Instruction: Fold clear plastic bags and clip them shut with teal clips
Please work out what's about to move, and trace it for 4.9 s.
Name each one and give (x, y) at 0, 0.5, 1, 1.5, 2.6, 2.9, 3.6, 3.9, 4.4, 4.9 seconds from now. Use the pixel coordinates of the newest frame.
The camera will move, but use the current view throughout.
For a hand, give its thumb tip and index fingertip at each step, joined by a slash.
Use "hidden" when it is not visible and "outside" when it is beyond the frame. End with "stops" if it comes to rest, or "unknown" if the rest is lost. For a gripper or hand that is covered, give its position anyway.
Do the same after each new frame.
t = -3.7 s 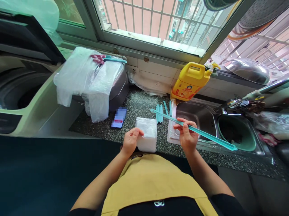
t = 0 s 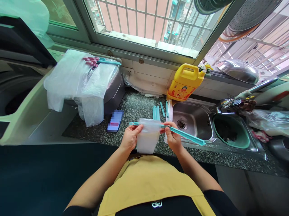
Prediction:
clear plastic bag: (148, 136) (147, 138) (145, 140) (147, 143) (151, 141) (151, 141) (150, 143) (149, 144) (132, 138) (132, 138)
long teal sealing clip: (166, 127) (163, 129) (160, 130) (148, 135) (149, 131) (150, 132) (150, 136) (149, 136) (136, 119) (136, 123)
left hand: (144, 125)/(142, 125) (142, 131)/(140, 130) (140, 129)/(137, 129) (144, 133)/(139, 133) (147, 137)/(146, 135) (146, 136)/(146, 132) (146, 139)/(145, 140) (144, 139)/(143, 141) (132, 119)/(130, 120) (132, 123)/(131, 125)
right hand: (166, 127)/(163, 125) (157, 129)/(158, 128) (168, 135)/(164, 130) (163, 137)/(162, 134) (164, 131)/(163, 130) (166, 130)/(164, 128) (162, 136)/(160, 133) (163, 135)/(161, 136) (140, 122)/(140, 122) (142, 126)/(142, 125)

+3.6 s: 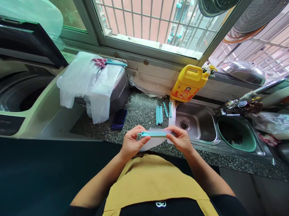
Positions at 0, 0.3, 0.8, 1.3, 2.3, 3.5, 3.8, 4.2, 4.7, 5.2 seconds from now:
clear plastic bag: (154, 140) (153, 141) (136, 136) (136, 137) (129, 118) (136, 119) (135, 121) (127, 126) (110, 118) (49, 85)
long teal sealing clip: (154, 134) (153, 133) (139, 118) (140, 122) (130, 88) (134, 94) (131, 92) (133, 102) (111, 80) (84, 33)
left hand: (150, 136)/(149, 137) (148, 136)/(147, 138) (136, 118)/(133, 119) (135, 121)/(135, 124) (127, 135)/(131, 138) (133, 94)/(133, 93) (130, 91)/(130, 92) (131, 101)/(132, 101) (111, 114)/(116, 115) (34, 77)/(42, 80)
right hand: (165, 133)/(163, 131) (166, 133)/(164, 134) (143, 121)/(143, 122) (146, 125)/(145, 124) (140, 91)/(139, 90) (139, 122)/(138, 123) (137, 146)/(140, 151) (156, 120)/(157, 113) (130, 85)/(124, 81) (99, 40)/(98, 37)

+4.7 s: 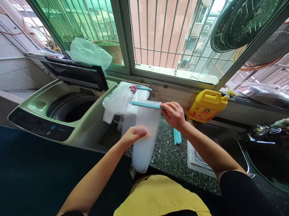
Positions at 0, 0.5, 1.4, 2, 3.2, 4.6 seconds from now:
clear plastic bag: (145, 136) (104, 107) (114, 104) stops
long teal sealing clip: (148, 105) (129, 71) hidden hidden hidden hidden
clear plastic bag: hidden hidden hidden hidden (169, 104) (165, 146)
left hand: (147, 132)/(147, 132) (99, 102)/(100, 103) (111, 102)/(110, 100) (166, 123)/(167, 122) (176, 111)/(176, 113) unknown
right hand: (162, 109)/(158, 106) (137, 75)/(136, 73) (152, 88)/(151, 87) (187, 112)/(185, 112) (189, 114)/(188, 112) (225, 141)/(219, 141)

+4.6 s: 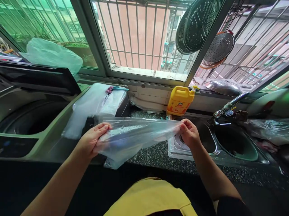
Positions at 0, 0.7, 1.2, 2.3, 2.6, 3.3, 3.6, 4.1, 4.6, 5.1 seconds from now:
clear plastic bag: (135, 138) (110, 172) (117, 182) (106, 198) (110, 182) (118, 199) (120, 198) (118, 200) (127, 197) (129, 175)
right hand: (181, 124)/(180, 125) (144, 165)/(144, 165) (141, 178)/(142, 177) (132, 156)/(134, 152) (141, 156)/(145, 154) (142, 150)/(142, 152) (124, 161)/(127, 161) (122, 169)/(126, 162) (122, 172)/(122, 154) (133, 166)/(134, 162)

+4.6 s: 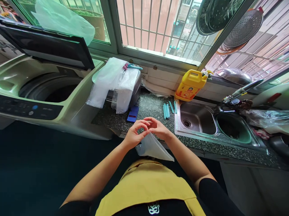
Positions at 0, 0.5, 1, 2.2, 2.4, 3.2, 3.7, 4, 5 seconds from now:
clear plastic bag: (153, 148) (149, 138) (149, 133) (163, 126) (167, 130) (154, 132) (151, 131) stops
left hand: (150, 130)/(147, 132) (148, 128)/(148, 130) (146, 114)/(146, 113) (155, 116)/(154, 117) (166, 121)/(165, 116) (133, 117)/(134, 116) (152, 126)/(150, 127) (151, 124)/(148, 128) (157, 126)/(151, 126)
right hand: (149, 131)/(144, 120) (152, 132)/(152, 129) (157, 122)/(157, 123) (174, 119)/(174, 122) (169, 121)/(168, 124) (162, 130)/(163, 134) (154, 129)/(154, 131) (154, 132)/(153, 135) (164, 147)/(164, 148)

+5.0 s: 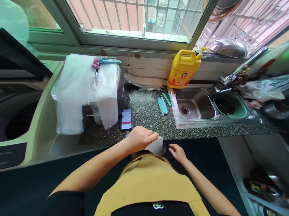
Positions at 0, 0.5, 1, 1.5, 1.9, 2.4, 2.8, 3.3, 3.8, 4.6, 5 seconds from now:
clear plastic bag: (154, 146) (161, 128) (163, 129) (159, 130) (157, 127) (153, 131) (154, 141) (155, 135) (153, 136) (155, 128) (154, 135)
left hand: (159, 138)/(152, 138) (150, 129)/(145, 118) (163, 128)/(161, 131) (153, 142)/(151, 143) (136, 150)/(135, 150) (128, 148)/(127, 150) (157, 126)/(153, 121) (143, 125)/(142, 127) (147, 139)/(147, 141) (146, 142)/(146, 147) (147, 144)/(144, 152)
right hand: (169, 146)/(169, 147) (176, 120)/(176, 123) (171, 123)/(170, 113) (171, 111)/(176, 114) (175, 106)/(177, 108) (170, 113)/(172, 114) (160, 125)/(163, 125) (170, 125)/(168, 125) (167, 128)/(165, 129) (174, 117)/(173, 107) (161, 119)/(164, 121)

